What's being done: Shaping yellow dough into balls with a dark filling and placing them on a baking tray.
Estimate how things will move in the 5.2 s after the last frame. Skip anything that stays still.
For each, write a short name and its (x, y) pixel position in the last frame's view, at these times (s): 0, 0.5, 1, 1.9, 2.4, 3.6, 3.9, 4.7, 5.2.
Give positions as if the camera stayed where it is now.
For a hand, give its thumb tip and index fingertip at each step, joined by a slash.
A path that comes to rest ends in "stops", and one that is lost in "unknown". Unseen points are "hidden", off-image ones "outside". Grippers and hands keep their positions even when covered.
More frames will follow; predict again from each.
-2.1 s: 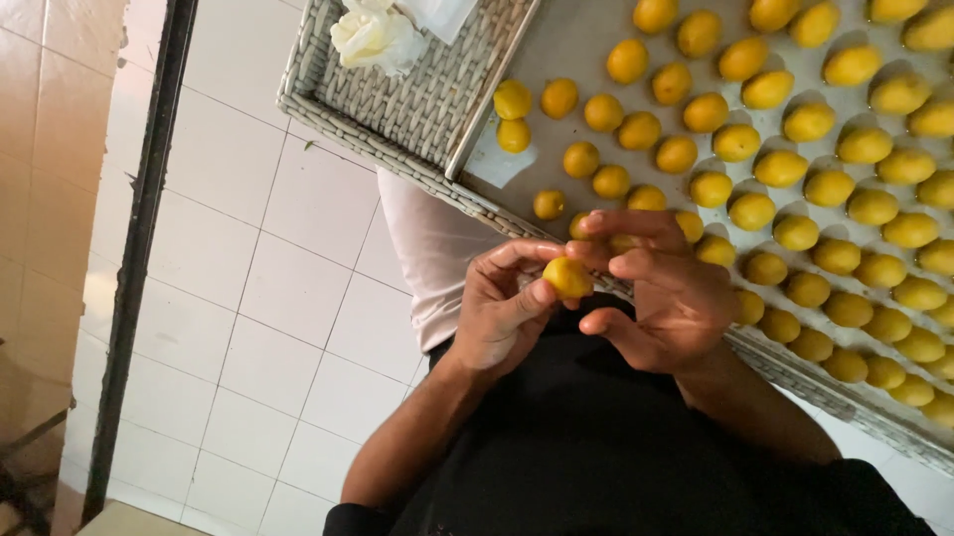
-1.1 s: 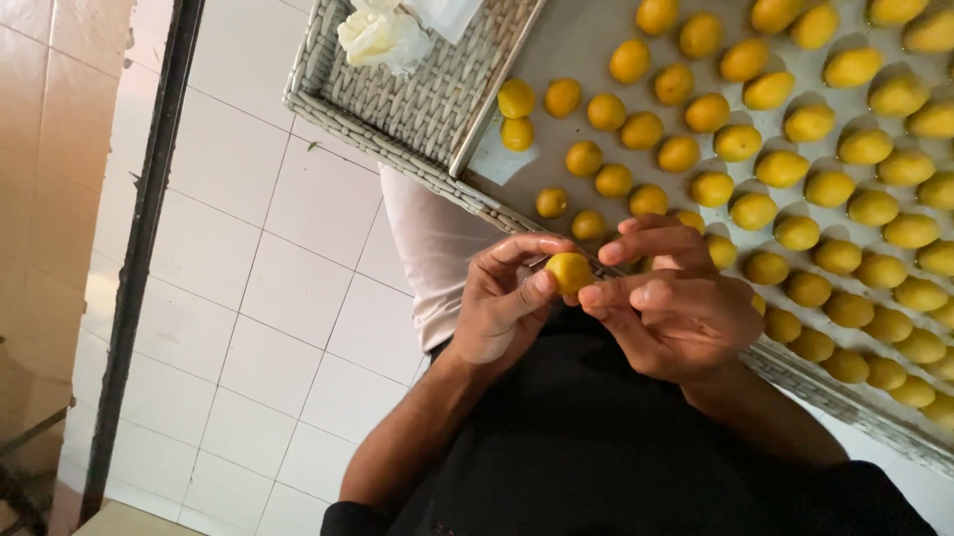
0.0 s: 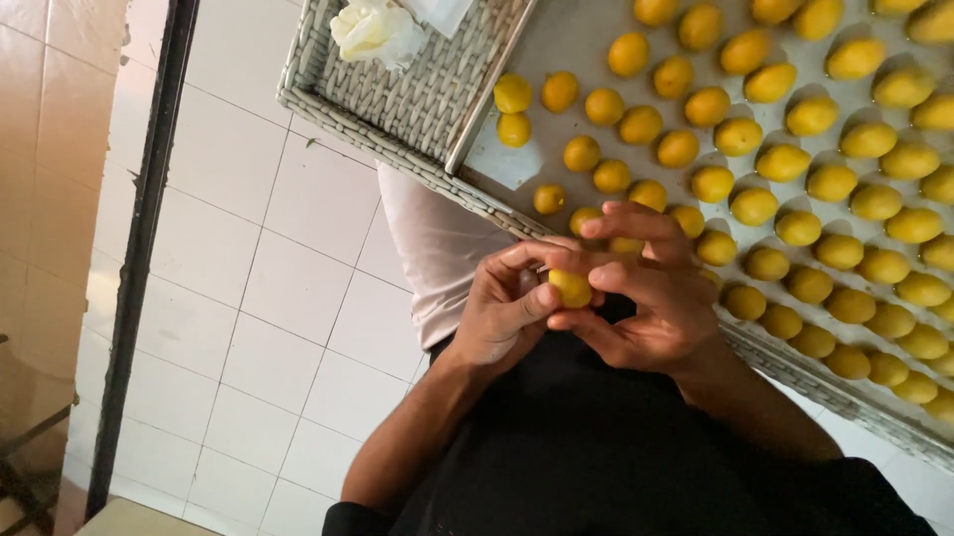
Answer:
yellow dough ball: (569, 287) (569, 285) hidden hidden (467, 293) (426, 312) (448, 298) (504, 268) (459, 314)
left hand: (552, 291)/(572, 259) (548, 276)/(576, 251) (510, 251)/(581, 193) (351, 288)/(483, 205) (312, 269)/(464, 168) (259, 273)/(360, 133) (348, 240)/(480, 180) (402, 345)/(421, 266) (430, 237)/(496, 231)
right hand: (543, 315)/(565, 271) (546, 301)/(569, 267) (506, 343)/(498, 270) (430, 358)/(387, 318) (464, 315)/(423, 251) (453, 354)/(412, 309) (445, 316)/(423, 263) (558, 223)/(486, 227) (491, 381)/(449, 325)

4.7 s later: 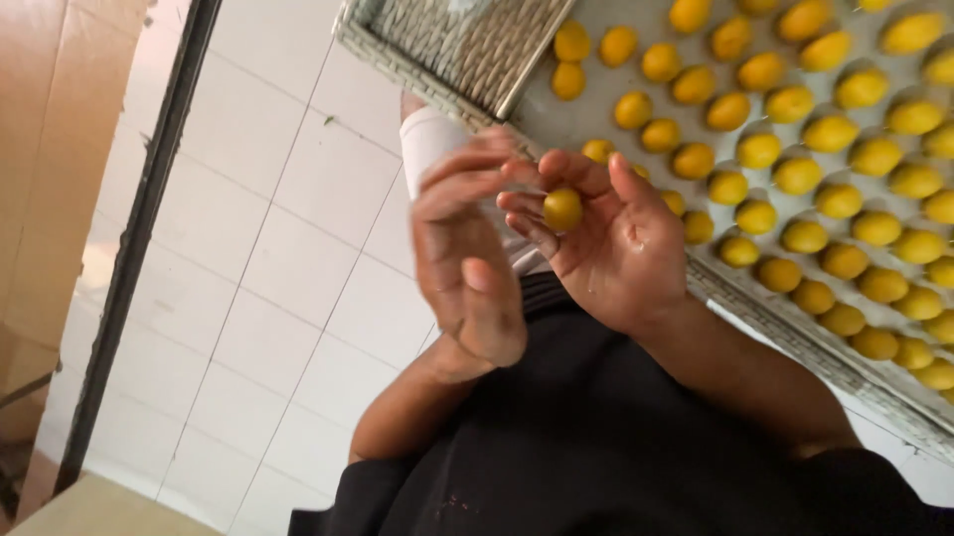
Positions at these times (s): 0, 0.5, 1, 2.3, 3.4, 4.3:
yellow dough ball: (562, 208) (522, 246) hidden (580, 295) (577, 255) (589, 255)
left hand: (479, 251)/(501, 176) (484, 177)/(558, 171) (513, 256)/(470, 224) (411, 327)/(562, 109) (430, 256)/(568, 83) (538, 224)/(621, 218)
right hand: (624, 164)/(549, 163) (564, 299)/(515, 248) (483, 357)/(455, 258) (558, 324)/(554, 213) (565, 273)/(557, 172) (673, 221)/(618, 225)

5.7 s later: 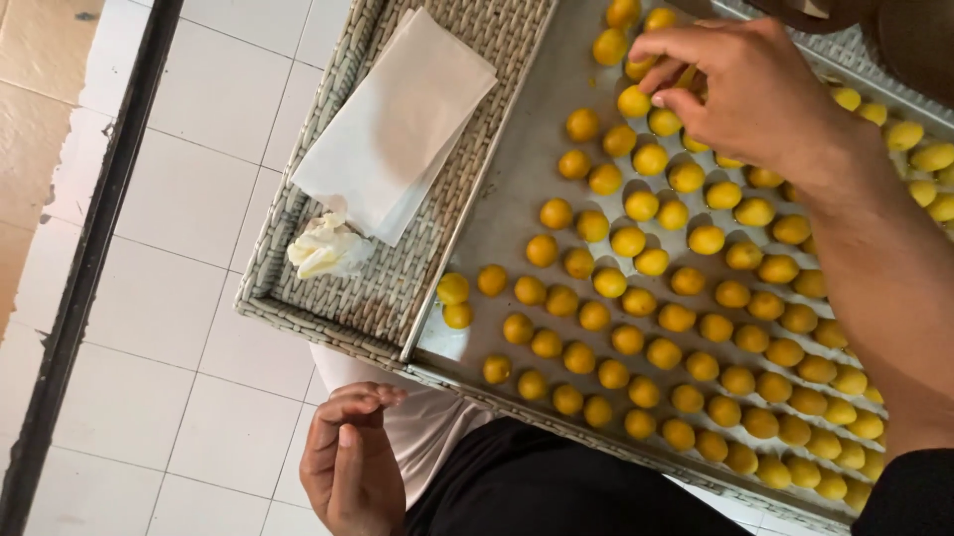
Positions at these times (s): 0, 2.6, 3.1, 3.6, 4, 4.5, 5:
handful of dark filling balls: hidden outside outside outside (577, 140) (458, 186) (459, 191)
right hand: (668, 91)/(637, 51) outside outside outside (567, 184)/(533, 149) (461, 205)/(415, 181) (487, 182)/(444, 174)

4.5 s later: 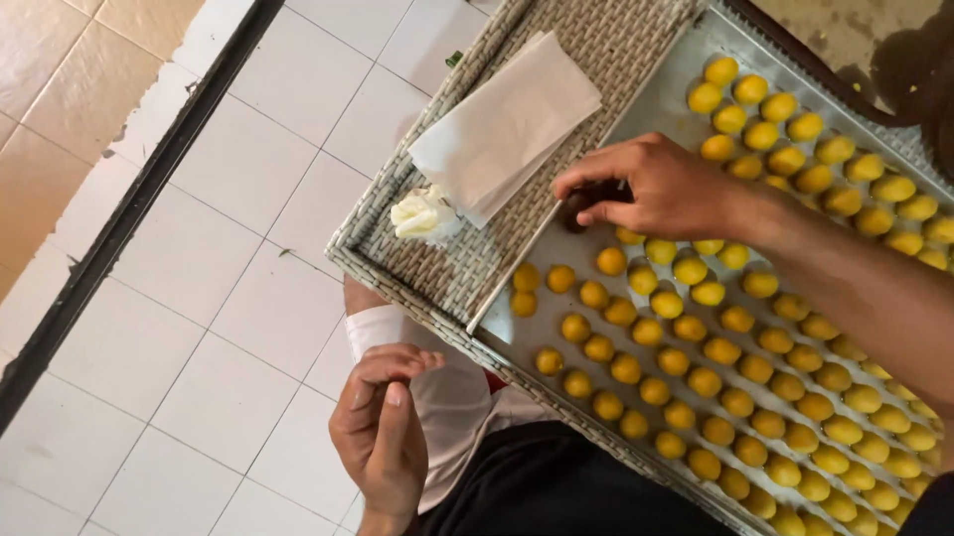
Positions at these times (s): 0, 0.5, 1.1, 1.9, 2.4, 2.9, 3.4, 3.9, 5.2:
yellow dough ball: (560, 278) (560, 278) (560, 278) (568, 282) (580, 396) (588, 426) (522, 456) (519, 476) (529, 471)
left hand: (399, 388)/(417, 371) (426, 373)/(441, 360) (440, 369)/(454, 357) (474, 402)/(478, 355) (572, 412)/(587, 369) (587, 436)/(581, 407) (465, 403)/(562, 355) (473, 445)/(596, 447) (503, 438)/(609, 461)
right hand: (591, 219)/(557, 191) (610, 206)/(575, 192) (633, 179)/(613, 168) (572, 286)/(557, 279) (612, 454)/(624, 440) (581, 440)/(592, 406) (524, 455)/(553, 409) (523, 471)/(525, 391) (530, 442)/(525, 403)

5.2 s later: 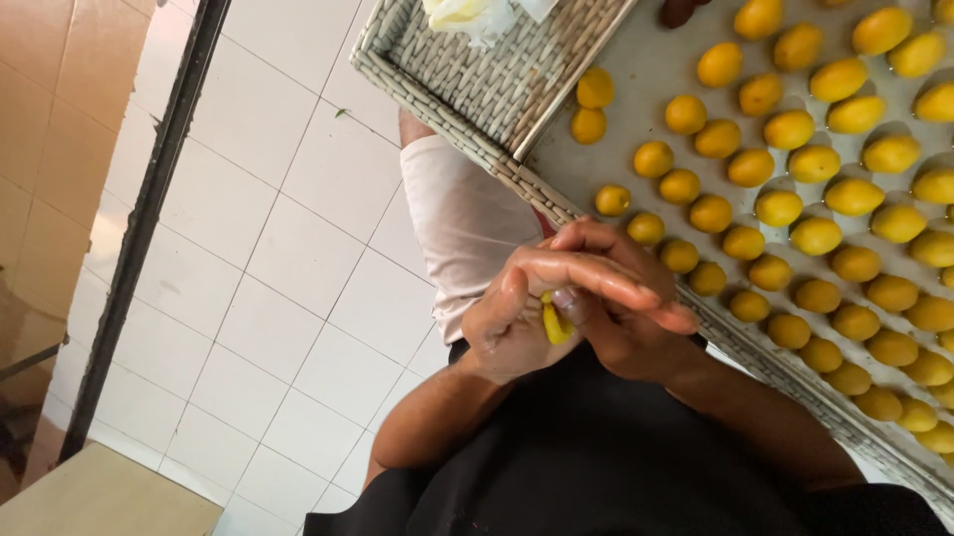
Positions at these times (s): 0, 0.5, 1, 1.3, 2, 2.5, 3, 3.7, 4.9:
yellow dough ball: (555, 319) (558, 299) (555, 306) (548, 307) (552, 323) (556, 318) (555, 333) (540, 312) (499, 269)
left hand: (520, 274)/(652, 304) (505, 257)/(630, 293) (500, 265)/(630, 326) (485, 270)/(637, 309) (553, 284)/(644, 304) (558, 278)/(625, 341) (565, 293)/(632, 328) (512, 299)/(633, 293) (449, 234)/(553, 204)
right hand: (561, 294)/(558, 250) (540, 330)/(547, 233) (547, 320)/(555, 242) (544, 305)/(551, 223) (551, 292)/(556, 234) (531, 320)/(556, 251) (545, 310)/(555, 254) (536, 311)/(536, 249) (677, 179)/(723, 103)

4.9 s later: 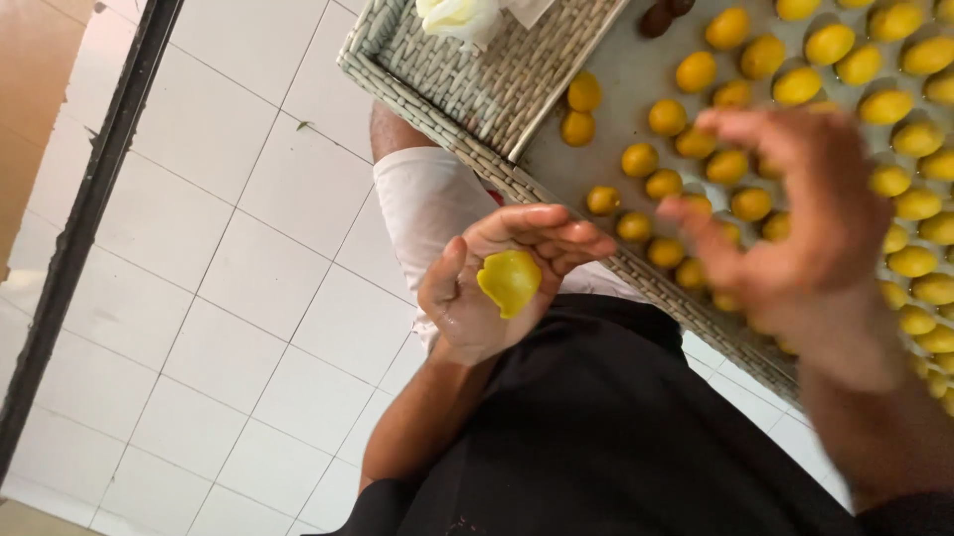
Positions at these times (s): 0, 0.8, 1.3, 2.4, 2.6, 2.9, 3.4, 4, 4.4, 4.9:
yellow dough ball: (508, 281) (505, 264) (518, 268) (551, 292) (536, 296) (533, 296) (551, 297) (526, 281) (531, 266) (586, 258)
dark filling ball: (678, 4) (705, 20) (535, 255) (570, 293) (549, 297) (549, 302) (572, 304) (524, 276) hidden hidden
left hand: (455, 249)/(560, 216) (444, 220)/(541, 148) (464, 227)/(586, 143) (520, 248)/(622, 172) (496, 257)/(585, 169) (469, 263)/(555, 176) (478, 252)/(576, 177) (454, 250)/(531, 180) (476, 230)/(533, 174) (561, 235)/(573, 153)
right hand: (666, 191)/(708, 121) (700, 41)/outside (556, 265)/(550, 258) (576, 301)/(585, 300) (546, 341)/(560, 311) (547, 339)/(552, 316) (564, 336)/(575, 308) (543, 291)/(534, 271) (539, 284)/(536, 250) (577, 283)/(583, 238)

